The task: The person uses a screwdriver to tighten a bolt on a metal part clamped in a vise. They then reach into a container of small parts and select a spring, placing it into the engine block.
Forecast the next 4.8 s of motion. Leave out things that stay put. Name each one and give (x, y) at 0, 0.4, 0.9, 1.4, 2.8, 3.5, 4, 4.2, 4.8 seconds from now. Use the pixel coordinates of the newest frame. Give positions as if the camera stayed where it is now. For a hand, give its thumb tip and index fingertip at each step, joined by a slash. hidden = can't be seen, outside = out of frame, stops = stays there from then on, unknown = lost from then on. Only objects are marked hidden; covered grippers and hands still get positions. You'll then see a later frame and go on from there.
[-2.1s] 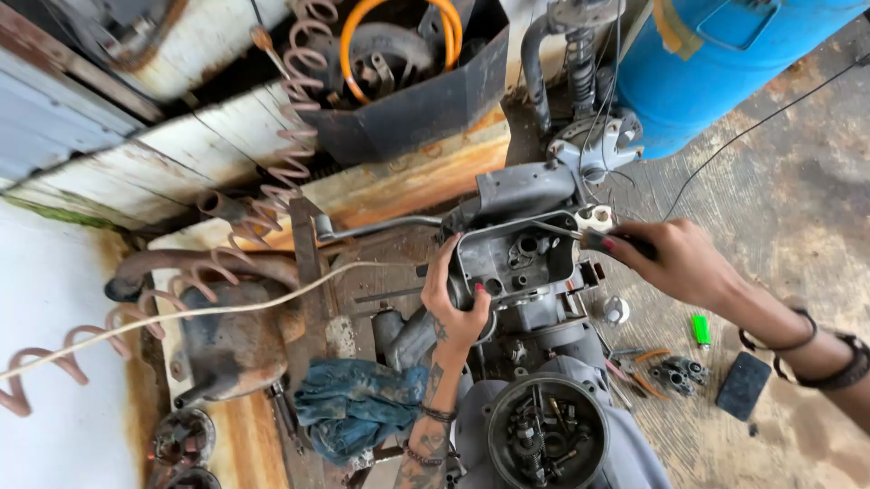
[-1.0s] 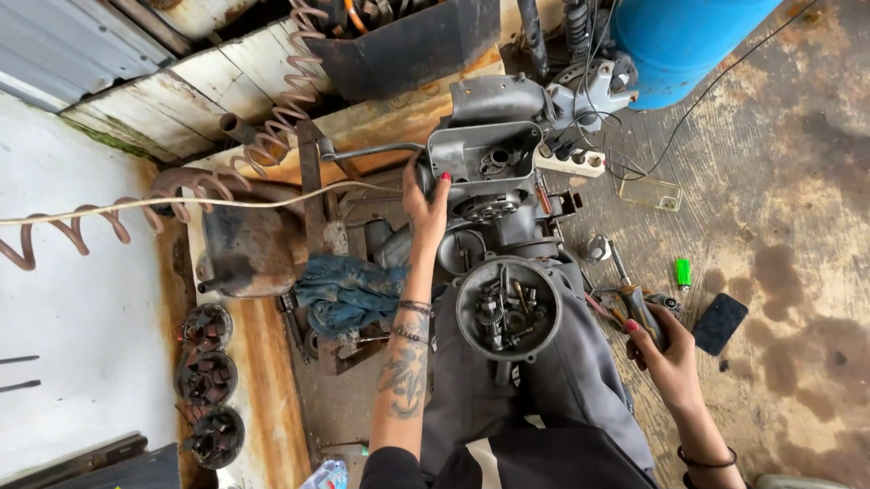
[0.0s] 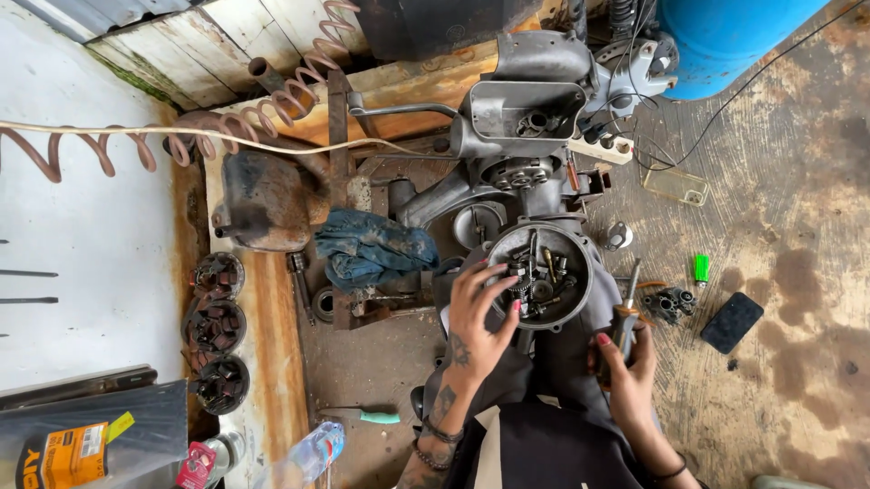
screwdriver with grey and orange handle: (625, 319) (610, 326) (610, 330) (610, 334) (606, 341) (618, 352) (620, 343) (614, 346) (622, 325)
small metal gear with shaft: hidden hidden hidden hidden (513, 299) (572, 360) (572, 359) (567, 357) (572, 328)
left hand: (520, 300)/(514, 276) (539, 292)/(542, 273) (555, 275)/(566, 253) (543, 267)/(552, 248) (507, 304)/(501, 309) (574, 361)/(568, 353) (504, 292)/(497, 283) (510, 304)/(504, 291) (492, 275)/(488, 290)
right hand: (602, 336)/(615, 324) (588, 342)/(607, 337) (589, 344)/(607, 339) (589, 347)/(606, 340) (585, 352)/(603, 348) (585, 379)/(602, 349) (586, 370)/(604, 344) (579, 369)/(595, 347) (585, 346)/(613, 326)

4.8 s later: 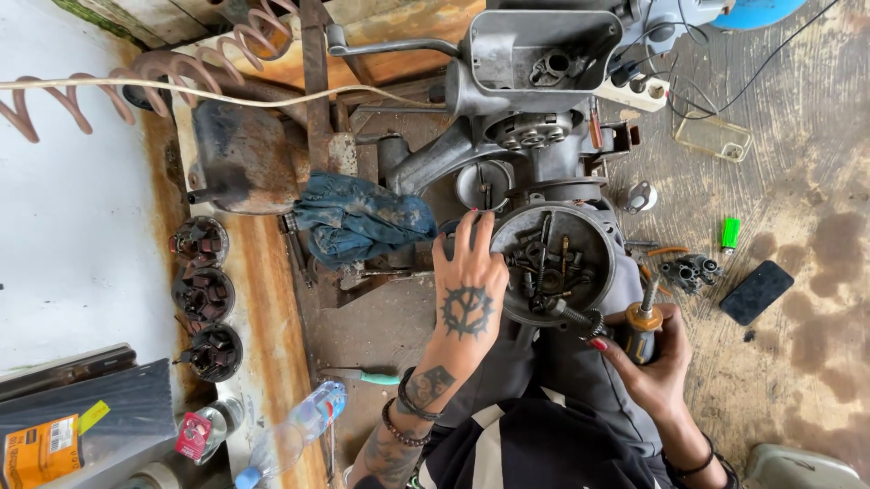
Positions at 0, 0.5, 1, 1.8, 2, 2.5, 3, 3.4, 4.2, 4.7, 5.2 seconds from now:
screwdriver with grey and orange handle: (643, 322) (617, 311) (608, 301) (665, 133) (647, 58) (565, 12) outside outside outside outside (313, 27)
small metal gear with shaft: (583, 321) (556, 314) (543, 310) hidden hidden hidden hidden hidden hidden hidden hidden
small metal screw: hidden hidden hidden (411, 104) (441, 79) (456, 69) (458, 66) (455, 71) (459, 79) hidden hidden
left hand: (494, 259)/(489, 276) (491, 277)/(498, 289) (488, 268)/(494, 289) (415, 107)/(409, 85) (443, 87)/(437, 74) (454, 76)/(455, 62) (460, 75)/(454, 59) (459, 75)/(454, 70) (461, 82)/(460, 76) (464, 88)/(454, 102) (466, 91)/(449, 103)
right hand: (597, 343)/(632, 322) (581, 333)/(618, 309) (574, 319)/(610, 297) (686, 160)/(740, 108) (712, 12)/outside unknown

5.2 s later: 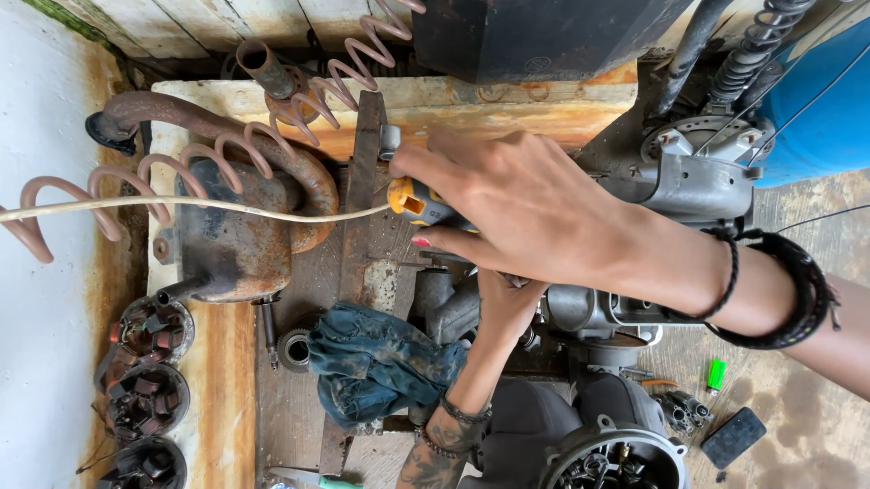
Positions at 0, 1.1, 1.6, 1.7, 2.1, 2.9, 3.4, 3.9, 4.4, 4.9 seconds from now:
screwdriver with grey and orange handle: (442, 208) (428, 195) (421, 179) (419, 179) (418, 188) (414, 195) (425, 189) (423, 185) (426, 182) (441, 174)
left hand: (564, 262)/(539, 269) (487, 230)/(467, 234) (488, 214)/(464, 217) (481, 215)/(462, 189) (488, 221)/(470, 206) (486, 216)/(450, 260) (488, 215)/(453, 254) (486, 211)/(460, 246) (494, 208)/(462, 248) (499, 202)/(481, 233)
right hand: (426, 235)/(406, 161) (420, 210)/(389, 156) (415, 199)/(387, 144) (419, 197)/(387, 142) (417, 215)/(387, 153) (412, 208)/(380, 163) (418, 205)/(388, 160) (417, 209)/(385, 149) (419, 193)/(387, 142) (433, 196)/(406, 135)

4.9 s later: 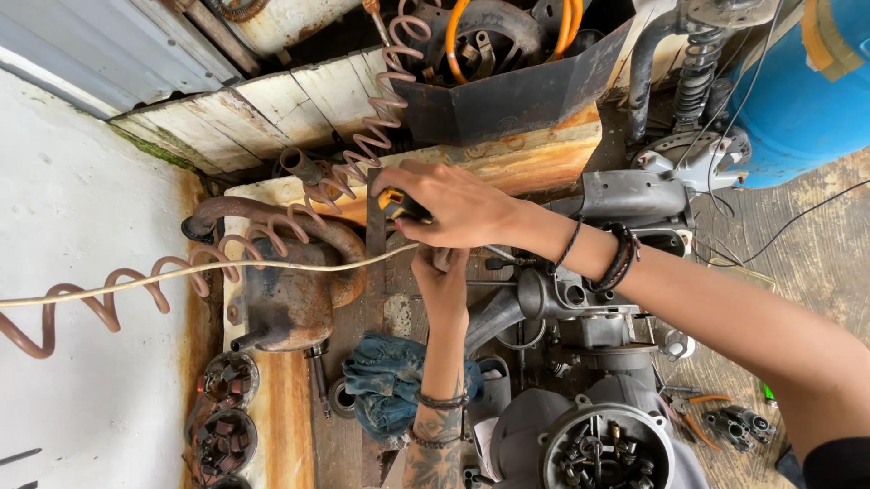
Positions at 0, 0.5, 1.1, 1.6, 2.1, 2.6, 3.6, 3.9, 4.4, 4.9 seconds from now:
screwdriver with grey and orange handle: (413, 213) (413, 209) (410, 207) (406, 217) (434, 227) (438, 228) (416, 220) (405, 213) (403, 222) (405, 230)
left hand: (465, 228)/(455, 253) (472, 224)/(437, 264) (467, 232)/(456, 222) (456, 235)/(439, 268) (474, 234)/(450, 228) (456, 234)/(452, 206) (475, 218)/(454, 223) (458, 222)/(458, 228) (453, 235)/(444, 239) (464, 235)/(447, 248)
right hand: (405, 228)/(382, 190) (406, 219)/(380, 178) (401, 218)/(383, 185) (400, 224)/(375, 188) (510, 266)/(495, 220) (521, 260)/(501, 226) (393, 247)/(383, 181) (392, 227)/(389, 197) (392, 241)/(381, 208) (399, 241)/(372, 209)

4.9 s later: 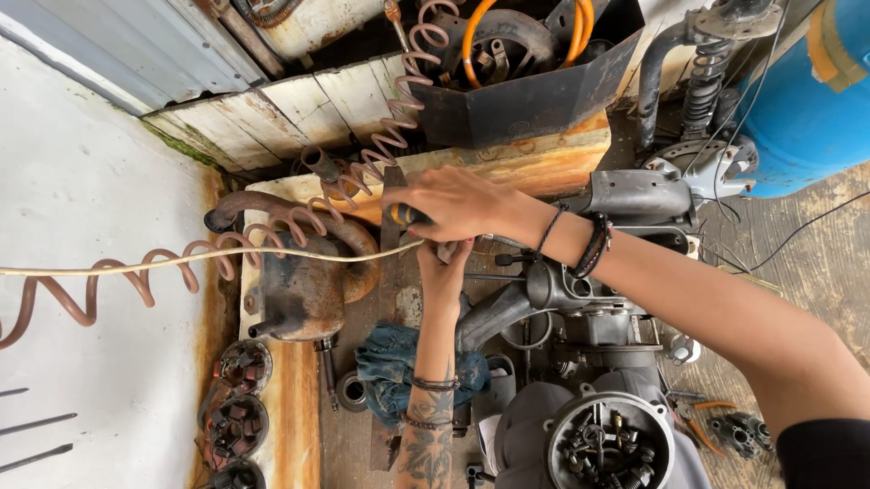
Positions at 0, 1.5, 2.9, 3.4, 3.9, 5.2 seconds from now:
left hand: (474, 227)/(457, 239) (475, 227)/(446, 259) (535, 254)/(525, 250) (537, 256)/(526, 249) (470, 243)/(455, 230) (482, 239)/(455, 225)
right hand: (413, 229)/(388, 200) (400, 224)/(390, 200) (399, 239)/(387, 225) (389, 239)/(378, 218) (398, 232)/(386, 214) (409, 248)/(386, 214)

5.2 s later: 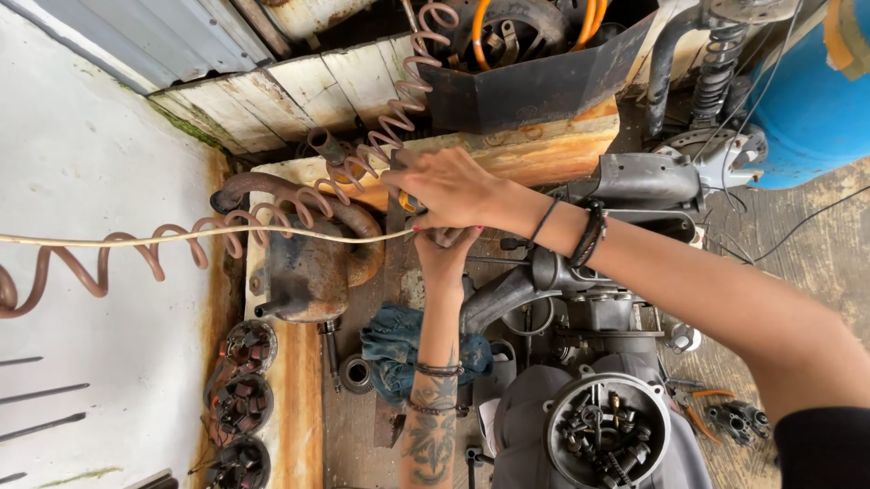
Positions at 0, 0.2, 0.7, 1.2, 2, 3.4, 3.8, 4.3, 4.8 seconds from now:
screwdriver with grey and orange handle: (421, 209) (432, 215) (449, 233) (447, 231) (450, 236) (457, 230) (448, 248) (458, 232) (462, 232)
left hand: (488, 225)/(460, 210) (485, 217)/(454, 242) (490, 223)/(446, 251) (477, 234)/(451, 219) (475, 232)/(448, 255) (396, 219)/(432, 211) (375, 238)/(406, 236) (384, 215)/(410, 220) (405, 212)/(420, 223)
right hand: (415, 231)/(393, 197) (404, 223)/(388, 198) (415, 230)/(392, 210) (413, 241)/(399, 218) (414, 244)/(398, 225) (631, 181)/(629, 158) (624, 193)/(625, 176) (625, 195)/(623, 181) (623, 197)/(622, 182)

